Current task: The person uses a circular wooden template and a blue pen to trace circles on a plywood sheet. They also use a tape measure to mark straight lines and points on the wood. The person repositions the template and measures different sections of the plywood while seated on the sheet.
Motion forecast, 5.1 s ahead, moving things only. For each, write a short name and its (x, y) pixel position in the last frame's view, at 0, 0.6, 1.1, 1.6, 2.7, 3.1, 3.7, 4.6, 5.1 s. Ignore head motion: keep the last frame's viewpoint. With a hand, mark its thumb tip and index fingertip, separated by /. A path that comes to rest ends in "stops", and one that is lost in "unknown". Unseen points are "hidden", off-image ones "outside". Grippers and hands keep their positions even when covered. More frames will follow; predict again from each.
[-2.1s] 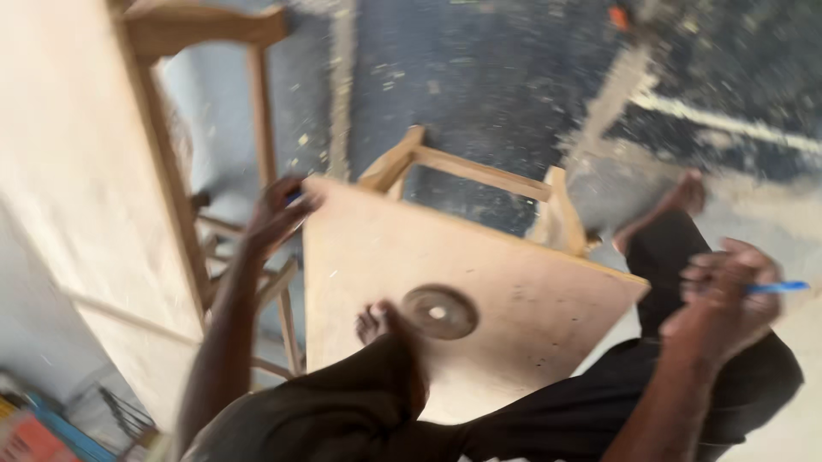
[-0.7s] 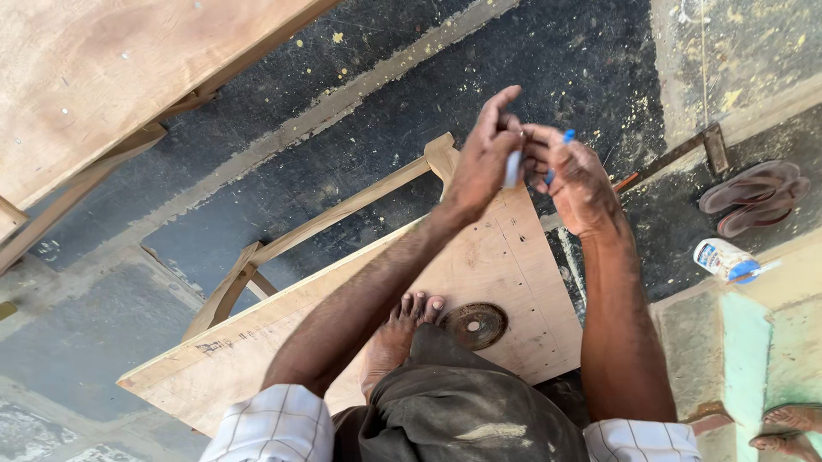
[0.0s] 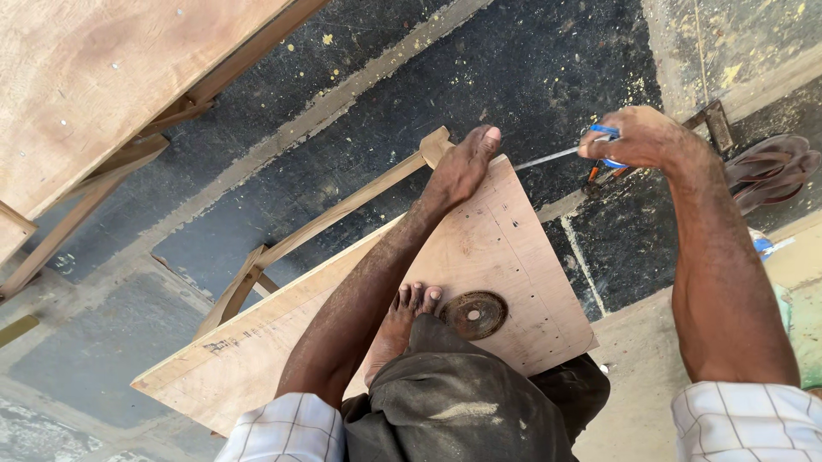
blue pen: (604, 131) (558, 123) (516, 133) (497, 104) (591, 117) (668, 419) (610, 387) (531, 408) (522, 385)
blue and white tape measure: (614, 159) (580, 146) (543, 156) (534, 121) (585, 156) (623, 398) (569, 383) (507, 384) (506, 361)
left hand: (495, 131)/(490, 136) (499, 126)/(487, 175) (504, 130)/(487, 174) (500, 132)/(497, 104) (496, 145)/(497, 118) (467, 152)/(464, 152) (437, 127)/(452, 140) (426, 127)/(430, 143) (424, 127)/(428, 148)
right hand: (579, 148)/(588, 144) (543, 151)/(550, 142) (509, 156)/(523, 148) (506, 131)/(518, 119) (546, 124)/(555, 126) (649, 381)/(641, 377) (588, 363)/(574, 357) (534, 378)/(523, 375) (530, 355)/(518, 352)

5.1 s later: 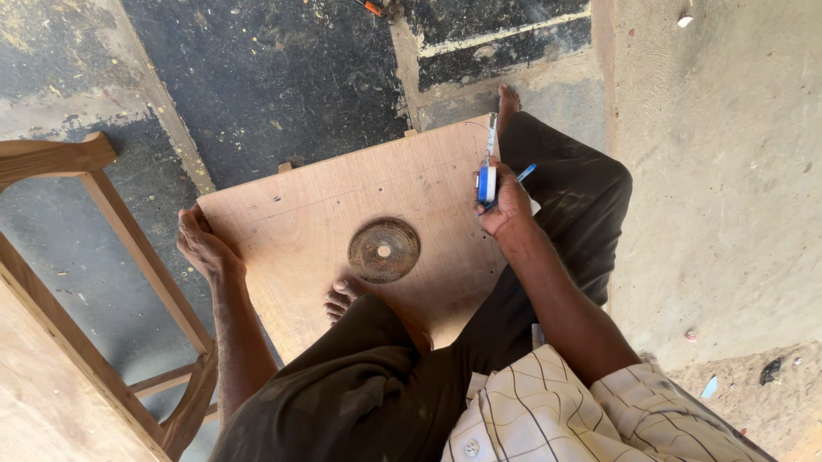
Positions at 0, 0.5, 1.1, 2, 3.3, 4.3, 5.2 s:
blue pen: (523, 176) (514, 176) (575, 100) (485, 93) (487, 84) (483, 94) (493, 87)
blue and white tape measure: (487, 184) (479, 180) (576, 144) (519, 105) (522, 104) (524, 110) (528, 111)
left hand: (179, 211)/(210, 206) (179, 214)/(211, 213) (293, 144)/(274, 124) (472, 163)/(467, 159) (464, 99)/(469, 128) (466, 176)/(441, 130) (465, 171)/(436, 139)
right hand: (493, 153)/(485, 166) (486, 153)/(476, 162) (550, 134)/(560, 133) (493, 121)/(494, 117) (496, 123)/(496, 115) (498, 129)/(502, 113) (498, 123)/(503, 113)

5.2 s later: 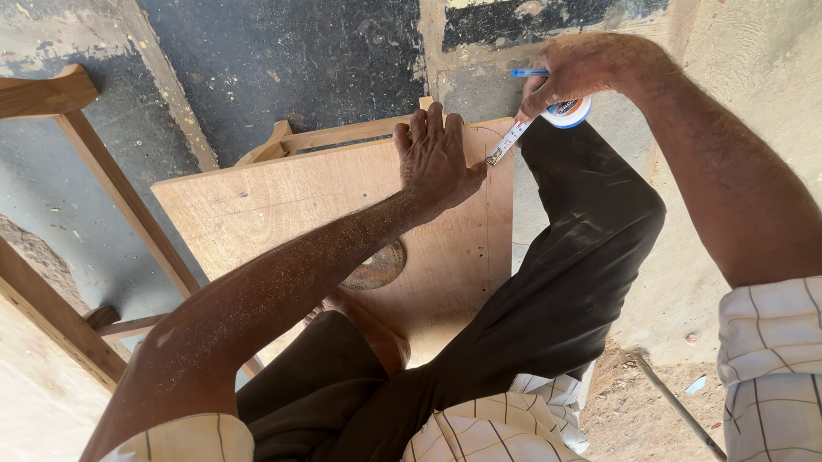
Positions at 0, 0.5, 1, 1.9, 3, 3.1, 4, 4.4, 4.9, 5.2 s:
blue pen: (529, 73) (518, 75) (603, 133) (515, 157) (548, 142) (550, 141) (477, 172) (338, 237) (288, 171) (275, 148)
blue and white tape measure: (566, 109) (559, 105) (598, 173) (524, 195) (546, 188) (548, 186) (438, 207) (312, 259) (184, 146) (192, 183)
left hand: (477, 171)/(450, 128) (478, 171)/(450, 129) (471, 177)/(447, 134) (442, 191)/(421, 141) (447, 188)/(424, 139) (448, 187)/(425, 139) (424, 190)/(429, 168) (278, 239)/(294, 230) (178, 157)/(197, 146) (192, 192)/(208, 184)
right hand: (527, 121)/(535, 106) (518, 124)/(533, 105) (571, 163)/(573, 160) (493, 187)/(495, 182) (515, 177)/(520, 173) (516, 175)/(522, 173) (446, 160)/(436, 166) (317, 242)/(320, 234) (249, 181)/(278, 182) (226, 131)/(269, 159)

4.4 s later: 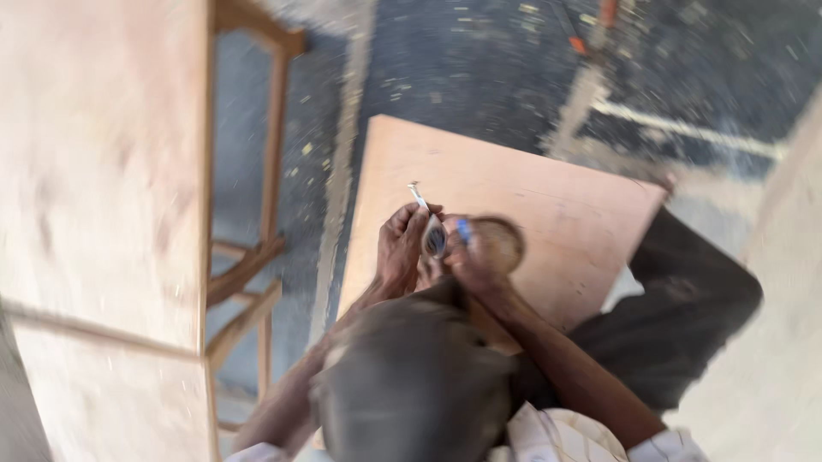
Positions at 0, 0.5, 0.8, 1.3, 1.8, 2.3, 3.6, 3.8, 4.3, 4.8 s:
blue pen: (464, 231) (486, 155) (476, 139) (408, 104) (406, 107) (404, 107) (456, 109) (457, 112) (457, 113) (516, 94)
blue and white tape measure: (435, 239) (377, 120) (366, 146) (362, 145) (363, 145) (359, 142) (435, 122) (436, 124) (435, 124) (459, 124)
left hand: (424, 209)/(435, 210) (377, 122)/(392, 121) (371, 150)/(382, 151) (370, 147)/(374, 148) (369, 146)/(374, 146) (360, 148)/(370, 146) (450, 117)/(466, 138) (449, 118)/(467, 139) (449, 119)/(465, 138) (442, 126)/(458, 139)
right hand: (449, 226)/(446, 224) (458, 148)/(458, 164) (463, 110)/(450, 149) (383, 125)/(385, 117) (379, 124)/(383, 118) (377, 123)/(382, 116) (441, 111)/(440, 101) (440, 114)/(442, 103) (442, 114)/(442, 103) (494, 98)/(497, 78)

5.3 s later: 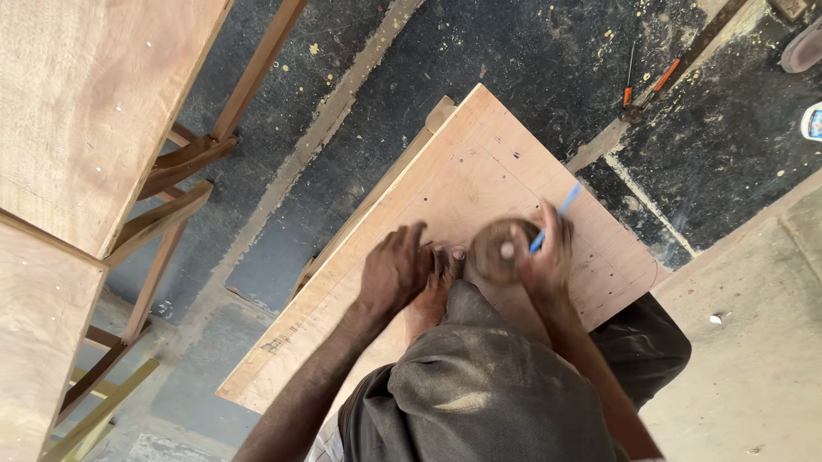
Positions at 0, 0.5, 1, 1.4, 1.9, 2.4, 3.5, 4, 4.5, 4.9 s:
blue pen: (555, 218) (553, 140) (540, 119) (542, 116) (537, 115) (543, 108) (591, 102) (516, 86) stops
blue and white tape measure: (469, 196) (388, 243) stops
brown circular template disc: (506, 250) (494, 173) (489, 156) (484, 159) (482, 161) (483, 157) (492, 152) stops
left hand: (430, 245)/(423, 227) (479, 165)/(449, 129) (468, 147)/(456, 129) (464, 149)/(450, 131) (458, 152)/(443, 134) (461, 148)/(448, 127) (482, 175)/(487, 130) (491, 165)/(494, 120) stops
right hand: (512, 227)/(545, 199) (507, 147)/(531, 125) (503, 135)/(520, 115) (494, 140)/(516, 125) (493, 140)/(514, 128) (497, 135)/(516, 124) (548, 119)/(570, 85) (499, 87)/(498, 94) stops

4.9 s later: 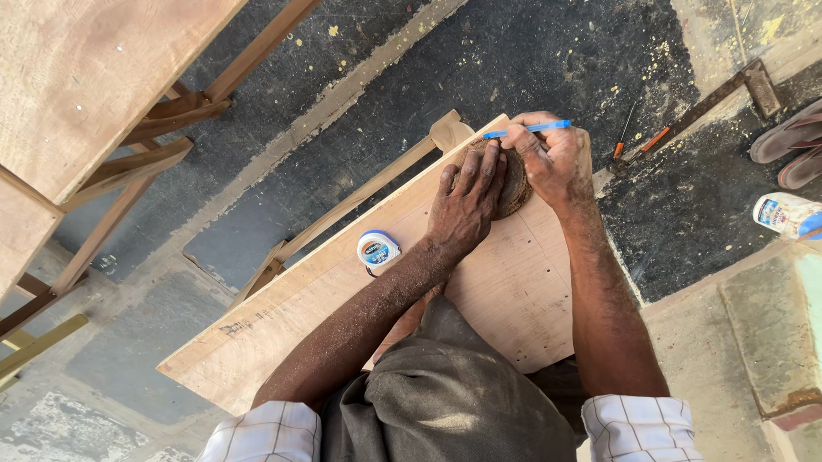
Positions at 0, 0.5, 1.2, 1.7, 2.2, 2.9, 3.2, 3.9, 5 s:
blue pen: (528, 130) (556, 145) (546, 178) (466, 142) (558, 168) (519, 140) (551, 157) (578, 227) hidden
blue and white tape measure: (378, 250) (378, 250) (378, 250) (378, 250) (378, 250) (378, 250) (378, 250) hidden (365, 424)
brown circular template disc: (496, 178) (496, 179) (488, 184) (482, 201) (493, 185) (491, 188) (491, 185) (434, 190) (726, 401)
left hand: (487, 200)/(501, 156) (485, 207)/(501, 160) (480, 208)/(493, 163) (489, 209)/(495, 183) (484, 202)/(498, 160) (485, 199)/(499, 158) (482, 205)/(496, 163) (430, 182)/(413, 154) (380, 414)/(372, 408)
right hand: (513, 125)/(512, 129) (540, 138)/(540, 140) (534, 171)/(539, 163) (469, 143)/(475, 129) (548, 163)/(541, 155) (504, 138)/(508, 139) (538, 151)/(538, 151) (565, 216)/(564, 209) (714, 378)/(731, 369)

